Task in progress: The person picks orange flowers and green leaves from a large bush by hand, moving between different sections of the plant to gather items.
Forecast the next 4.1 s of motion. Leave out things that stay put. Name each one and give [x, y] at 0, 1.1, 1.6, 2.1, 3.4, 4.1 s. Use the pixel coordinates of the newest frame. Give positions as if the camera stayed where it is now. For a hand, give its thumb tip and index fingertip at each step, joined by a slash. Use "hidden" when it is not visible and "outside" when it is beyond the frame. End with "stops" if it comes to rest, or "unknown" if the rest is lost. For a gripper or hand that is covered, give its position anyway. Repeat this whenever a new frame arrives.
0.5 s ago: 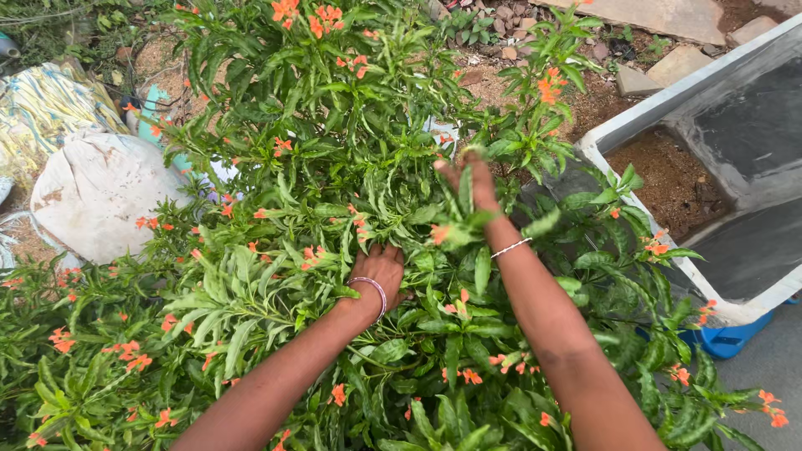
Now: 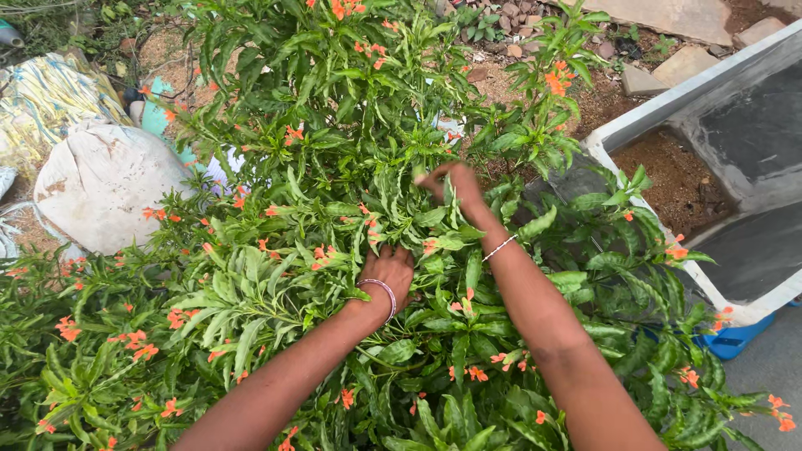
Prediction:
leafy branch with orange flowers: [411, 65] [413, 73] [417, 84] [444, 92] [458, 133] [479, 133]
left hand: [408, 301]/[401, 258] [405, 295]/[401, 272] [407, 293]/[405, 277] [407, 290]/[407, 274] [410, 292]/[413, 250] [411, 290]/[416, 252]
right hand: [427, 185]/[432, 185] [440, 150]/[436, 141] [432, 133]/[414, 150] [468, 179]/[475, 170] [452, 175]/[464, 146] [468, 194]/[476, 181]

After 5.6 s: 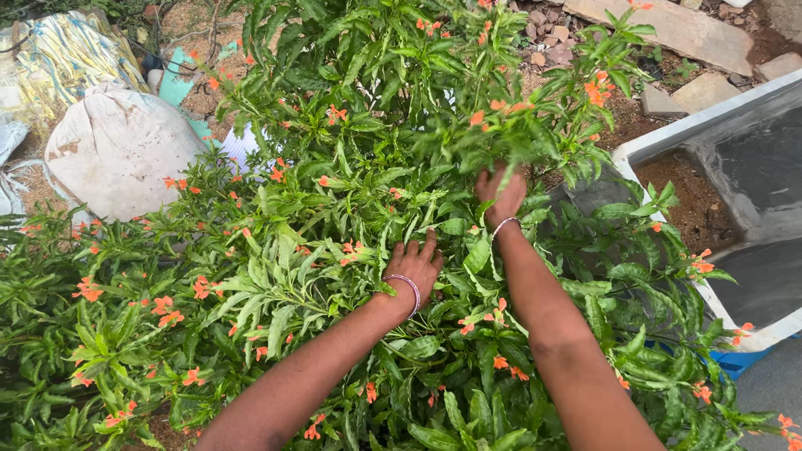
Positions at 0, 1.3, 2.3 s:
left hand: [428, 290]/[434, 251] [431, 306]/[429, 299] [431, 306]/[429, 299]
right hand: [485, 170]/[496, 172] [472, 204]/[464, 201] [442, 251]/[450, 245]

